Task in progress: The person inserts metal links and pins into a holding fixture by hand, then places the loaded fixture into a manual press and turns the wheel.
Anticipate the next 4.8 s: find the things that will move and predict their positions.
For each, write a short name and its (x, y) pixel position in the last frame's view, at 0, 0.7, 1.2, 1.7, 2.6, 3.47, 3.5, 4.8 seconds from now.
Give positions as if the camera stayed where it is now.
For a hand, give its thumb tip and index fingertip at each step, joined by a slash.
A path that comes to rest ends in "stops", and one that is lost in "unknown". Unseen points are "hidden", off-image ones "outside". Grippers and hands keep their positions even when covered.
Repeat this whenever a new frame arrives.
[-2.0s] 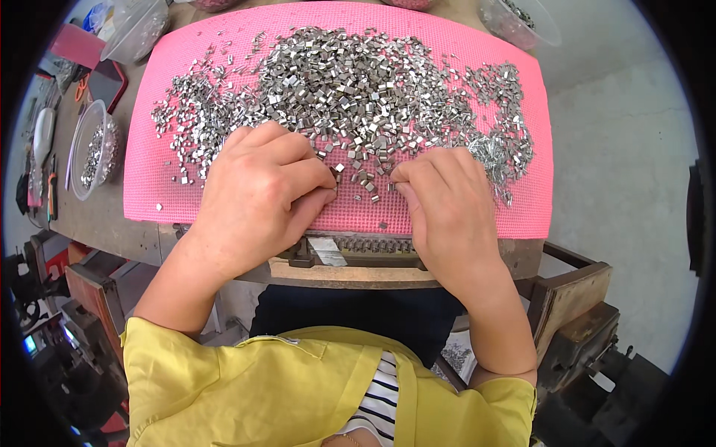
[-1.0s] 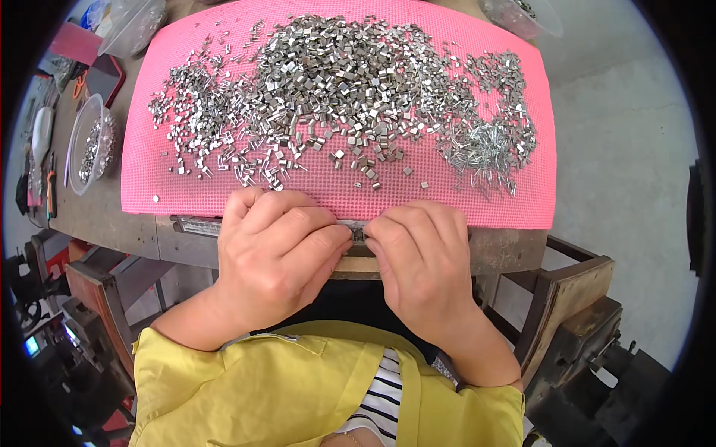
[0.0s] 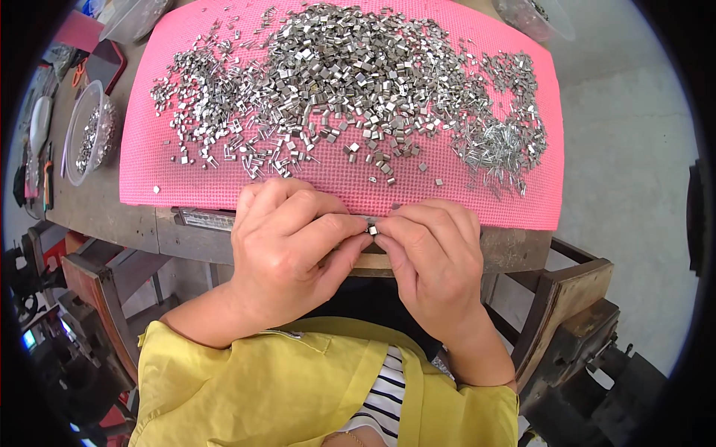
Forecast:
left hand: (347, 237)/(352, 224) (342, 235)/(361, 213) (339, 237)/(359, 224) (338, 239)/(349, 225) (338, 161)/(347, 133) (326, 144)/(339, 134) (325, 145)/(339, 134) (314, 180)/(321, 168)
right hand: (383, 244)/(385, 221) (389, 240)/(389, 223) (388, 238)/(387, 223) (381, 237)/(379, 225) (400, 229)/(401, 215) (447, 198)/(452, 182) (447, 198)/(452, 182) (437, 193)/(447, 185)

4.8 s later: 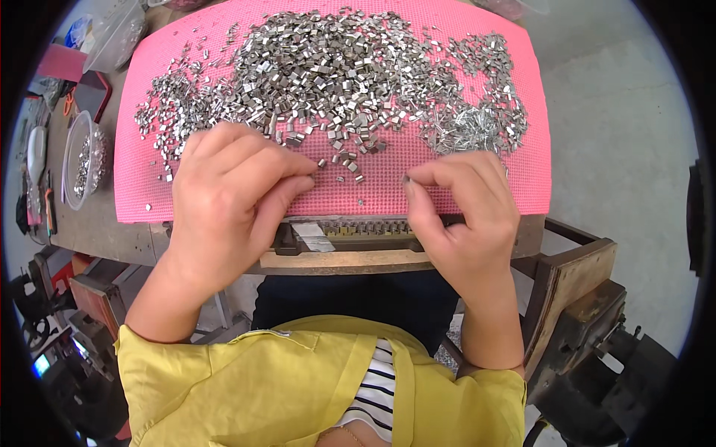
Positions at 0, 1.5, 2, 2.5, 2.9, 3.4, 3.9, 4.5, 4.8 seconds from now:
small square metal link: (406, 179) (374, 223) hidden hidden hidden hidden hidden hidden hidden
left hand: (290, 184)/(295, 172) (344, 231)/(363, 204) (332, 231)/(356, 200) (297, 178)/(306, 154) (319, 160)/(318, 150) (318, 150)/(317, 141) (318, 153)/(316, 148) (319, 159)/(321, 150) (318, 161)/(323, 149)
right hand: (416, 186)/(422, 177) (388, 235)/(387, 221) (389, 232)/(385, 216) (381, 239)/(376, 224) (380, 236)/(378, 224) (448, 211)/(446, 201) (384, 231)/(380, 227) (383, 209)/(378, 193) (372, 183)/(373, 171)

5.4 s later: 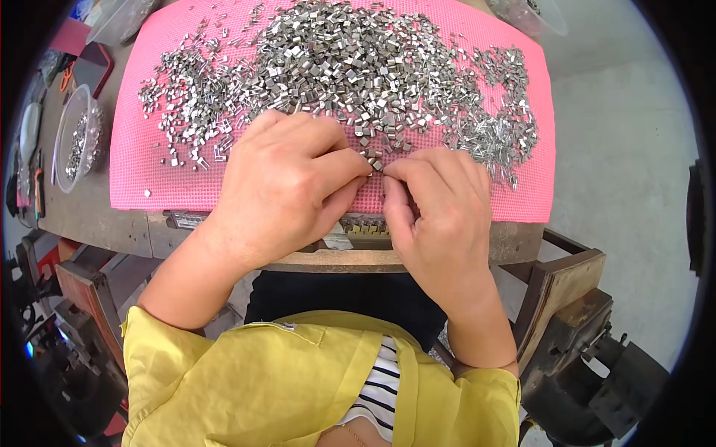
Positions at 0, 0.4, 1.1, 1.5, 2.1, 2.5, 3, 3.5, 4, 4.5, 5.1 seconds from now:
hinged metal holding fixture: (360, 232) (360, 232) (360, 232) (360, 232) (360, 232) (338, 221) (356, 224) (407, 225) (403, 244) (418, 248) (418, 248)
left hand: (344, 179)/(357, 171) (346, 174)/(359, 166) (344, 185)/(357, 178) (375, 230)/(395, 223) (371, 234)/(391, 215) (228, 241)/(229, 217) (197, 263)/(172, 289) (377, 242)/(442, 213) (357, 248)/(380, 231) (372, 210)/(387, 184) (388, 133)/(385, 122)
right hand: (391, 185)/(396, 175) (419, 199)/(419, 186) (449, 231)/(448, 221) (416, 238)/(420, 220) (420, 243)/(429, 224) (412, 230)/(415, 220) (440, 231)/(445, 216) (420, 236)/(459, 195) (413, 266)/(420, 255) (503, 194)/(510, 185) (489, 174)/(498, 174)

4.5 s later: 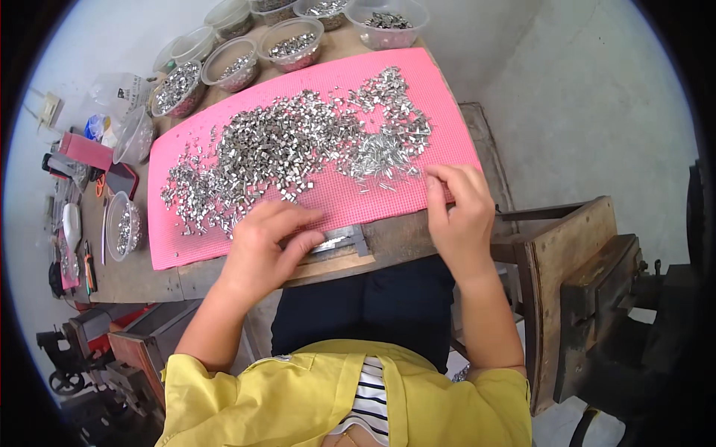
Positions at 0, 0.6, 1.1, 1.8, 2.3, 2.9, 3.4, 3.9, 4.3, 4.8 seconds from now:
left hand: (315, 233)/(316, 211) (317, 177)/(312, 170) (317, 205)/(317, 198) (314, 238)/(313, 230) (319, 252)/(319, 242) (319, 250)/(318, 241) (314, 251)/(316, 241) (312, 256)/(320, 244) (315, 211)/(315, 193) (307, 177)/(311, 171)
right hand: (429, 185)/(429, 174) (415, 175)/(421, 171) (421, 174)/(420, 164) (381, 222)/(376, 212) (357, 245)/(348, 233) (358, 248)/(344, 235) (362, 240)/(351, 218) (383, 225)/(373, 208) (368, 191)/(362, 180) (353, 176)/(352, 170)

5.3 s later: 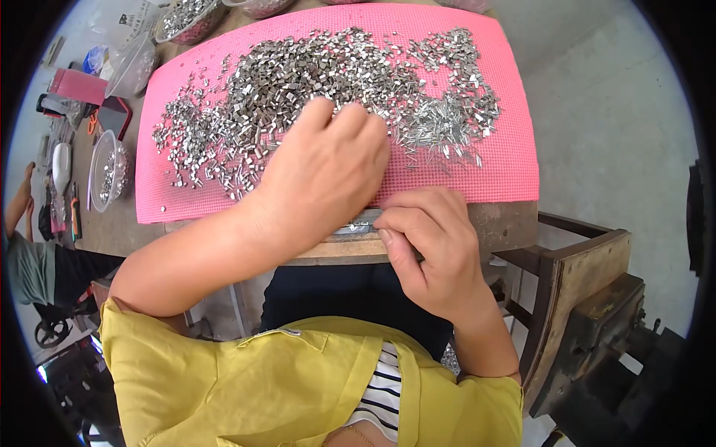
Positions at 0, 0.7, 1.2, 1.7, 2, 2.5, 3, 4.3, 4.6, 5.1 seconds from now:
left hand: (355, 162)/(354, 154) (353, 165)/(359, 159) (345, 224)/(349, 217) (337, 230)/(350, 222) (328, 231)/(348, 213) (271, 117)/(276, 126) outside (237, 210)/(239, 188) (244, 210)/(245, 189) (245, 203)/(239, 197)
right hand: (388, 231)/(387, 225) (382, 230)/(379, 222) (392, 227)/(389, 203) unknown

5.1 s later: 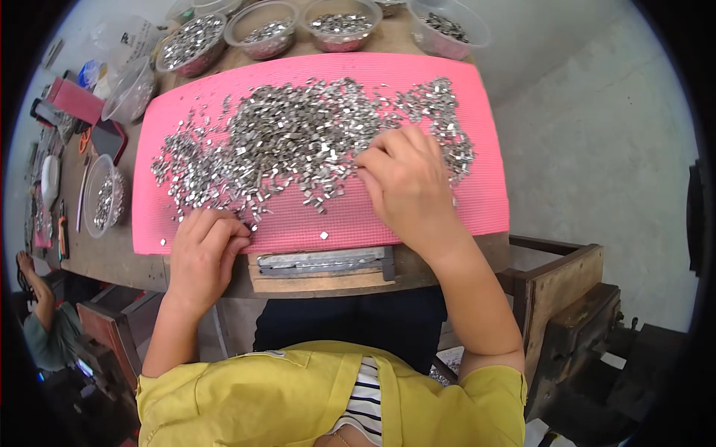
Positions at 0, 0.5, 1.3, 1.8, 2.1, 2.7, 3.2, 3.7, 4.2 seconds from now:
left hand: (242, 240)/(236, 234) (288, 240)/(281, 231) (289, 267)/(291, 262) stops
right hand: (366, 170)/(368, 167) (381, 192)/(384, 186) (397, 244)/(397, 235) (395, 259)/(390, 249) (370, 263)/(364, 257) (368, 261)/(357, 255) (365, 268)/(354, 252) stops

